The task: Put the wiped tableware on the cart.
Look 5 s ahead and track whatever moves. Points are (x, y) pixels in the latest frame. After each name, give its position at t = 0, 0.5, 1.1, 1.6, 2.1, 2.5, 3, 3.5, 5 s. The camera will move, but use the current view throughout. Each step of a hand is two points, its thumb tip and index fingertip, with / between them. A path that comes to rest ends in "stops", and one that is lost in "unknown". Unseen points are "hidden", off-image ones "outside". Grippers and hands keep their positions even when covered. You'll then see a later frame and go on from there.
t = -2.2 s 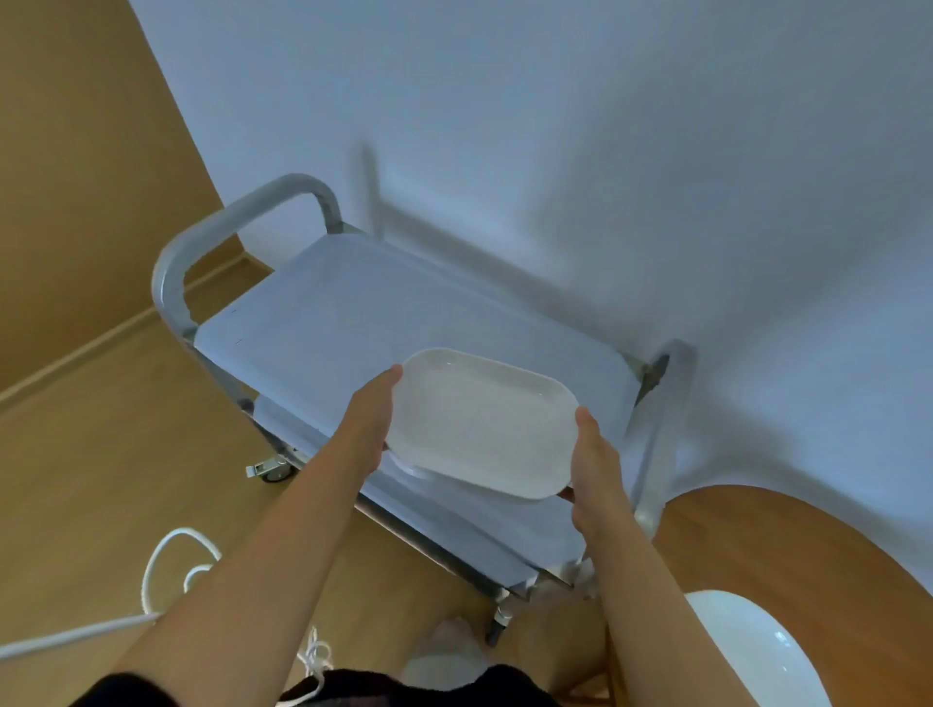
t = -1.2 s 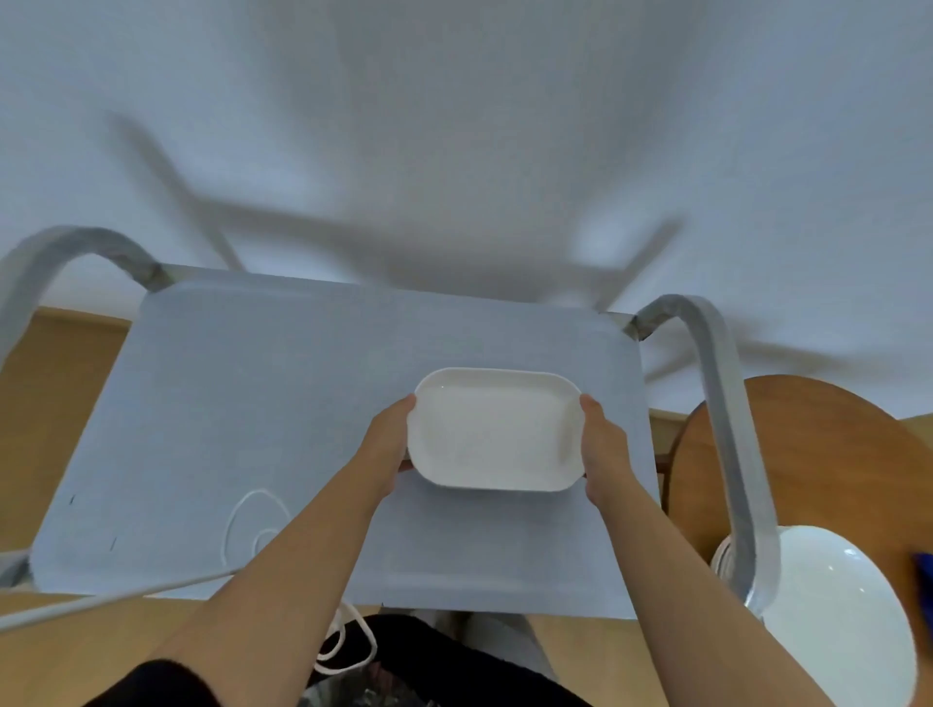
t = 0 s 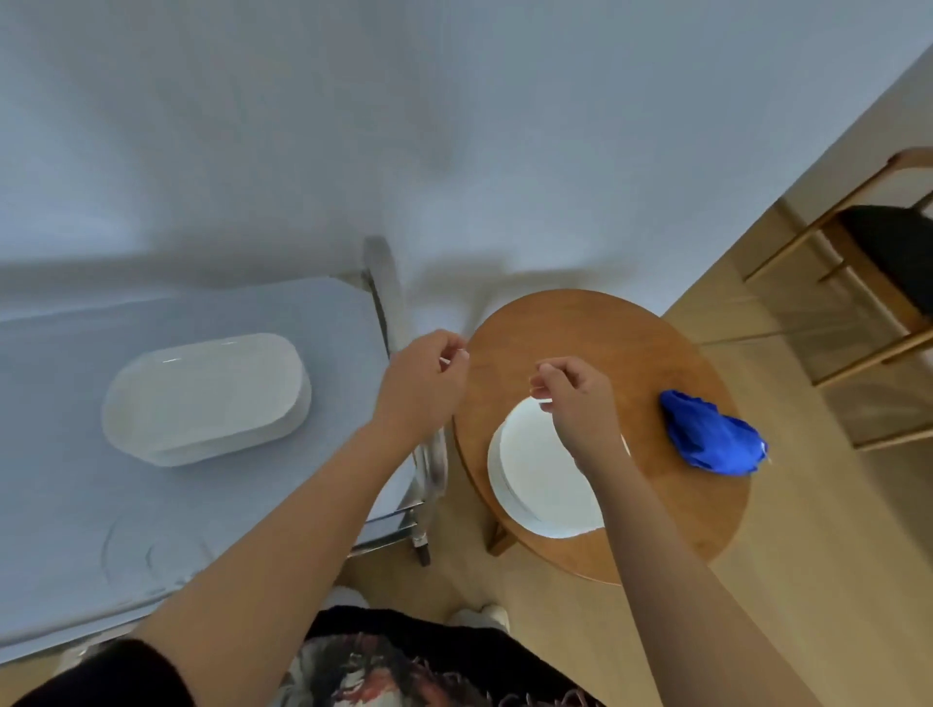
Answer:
stack of white round plates: (551, 466) (551, 466) (570, 469) (579, 478) (592, 507) (454, 638) outside outside outside
left hand: (458, 343)/(465, 339) (544, 427)/(529, 423) (518, 422)/(532, 432) (517, 429)/(538, 435) (504, 455)/(521, 459) (321, 598)/(347, 586) outside outside outside
right hand: (546, 366)/(530, 371) (664, 442)/(653, 450) (632, 435)/(603, 438) (642, 441)/(607, 441) (671, 444)/(626, 449) (537, 543)/(500, 569) (84, 633)/outside outside (85, 421)/(86, 422)

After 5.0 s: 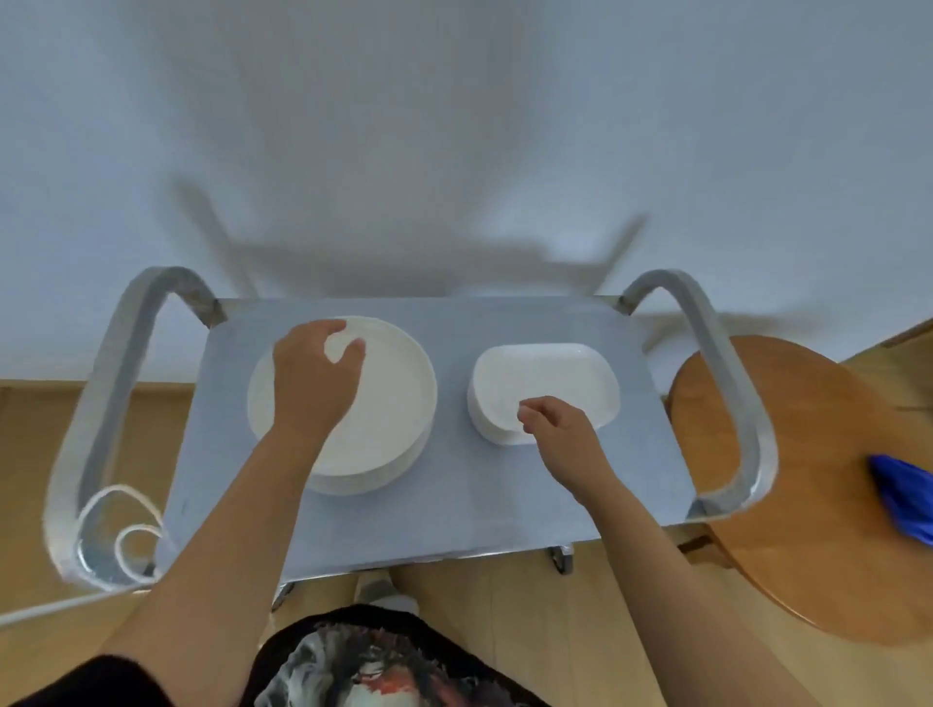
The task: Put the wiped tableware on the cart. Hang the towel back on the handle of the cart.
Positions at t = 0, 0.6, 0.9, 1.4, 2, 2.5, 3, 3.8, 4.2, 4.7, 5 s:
blue towel: (907, 497) (907, 497) (907, 497) (907, 497) (913, 519) outside outside outside (932, 546) outside outside
left hand: (356, 339)/(342, 325) (897, 581)/(876, 546) outside outside outside outside outside outside outside outside outside
right hand: (521, 407)/(512, 407) outside outside outside outside outside outside outside outside outside outside

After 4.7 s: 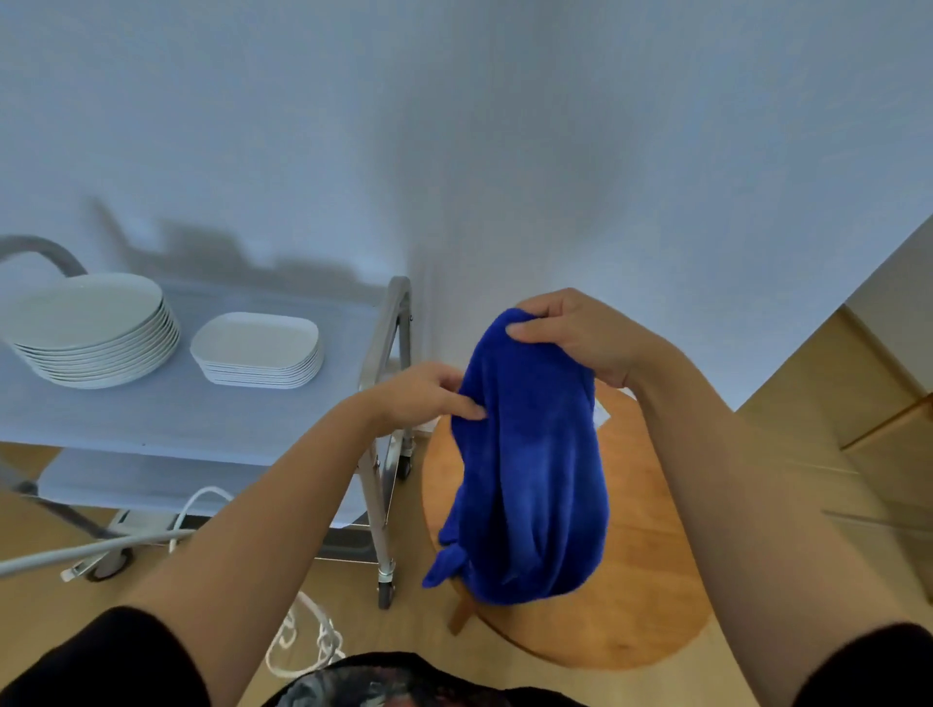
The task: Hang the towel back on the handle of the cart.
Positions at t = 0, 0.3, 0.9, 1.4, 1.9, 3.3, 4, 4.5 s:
blue towel: (528, 464) (485, 422) (518, 371) (516, 481) (490, 417) (486, 415) (504, 458) (475, 405)
left hand: (480, 414)/(490, 408) (478, 326)/(447, 326) (504, 162)/(516, 168) (498, 388)/(511, 407) (418, 338)/(428, 329) (340, 286)/(348, 299) (490, 295)/(494, 314) (477, 309)/(485, 306)
right hand: (509, 332)/(494, 347) (565, 434)/(575, 430) (494, 417)/(479, 406) (516, 395)/(493, 393) (583, 401)/(566, 394) (663, 387)/(634, 374) (555, 319)/(557, 337) (580, 363)/(560, 330)

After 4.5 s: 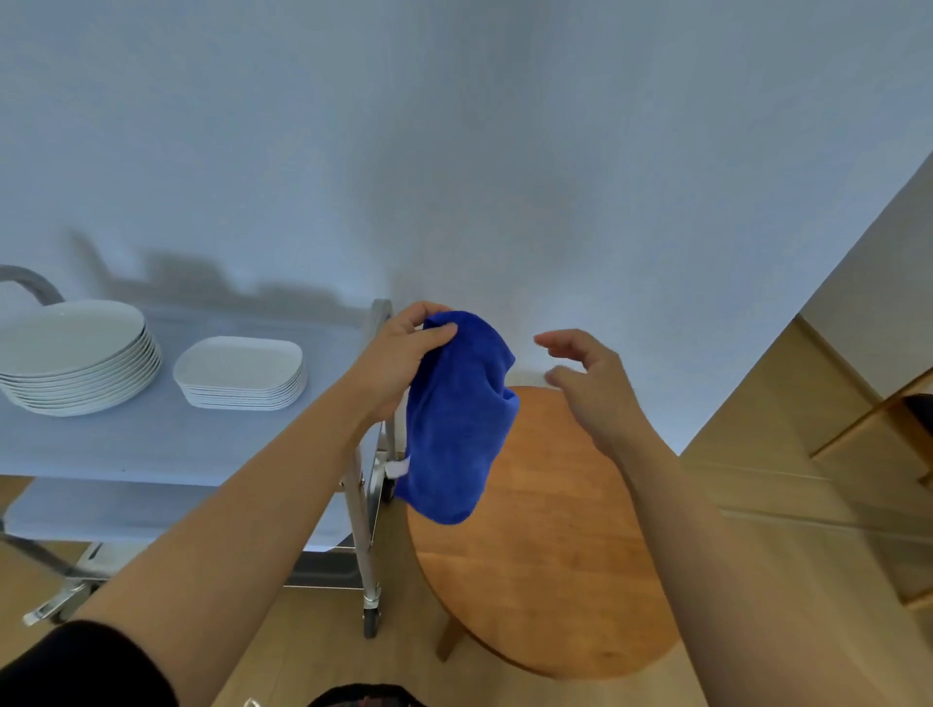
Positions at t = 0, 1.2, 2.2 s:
blue towel: (455, 415) (422, 328) (364, 359)
left hand: (454, 325)/(460, 321) (398, 297)/(396, 307) (357, 345)/(359, 361)
right hand: (549, 372)/(530, 342) (444, 241)/(436, 218) (330, 310)/(333, 317)

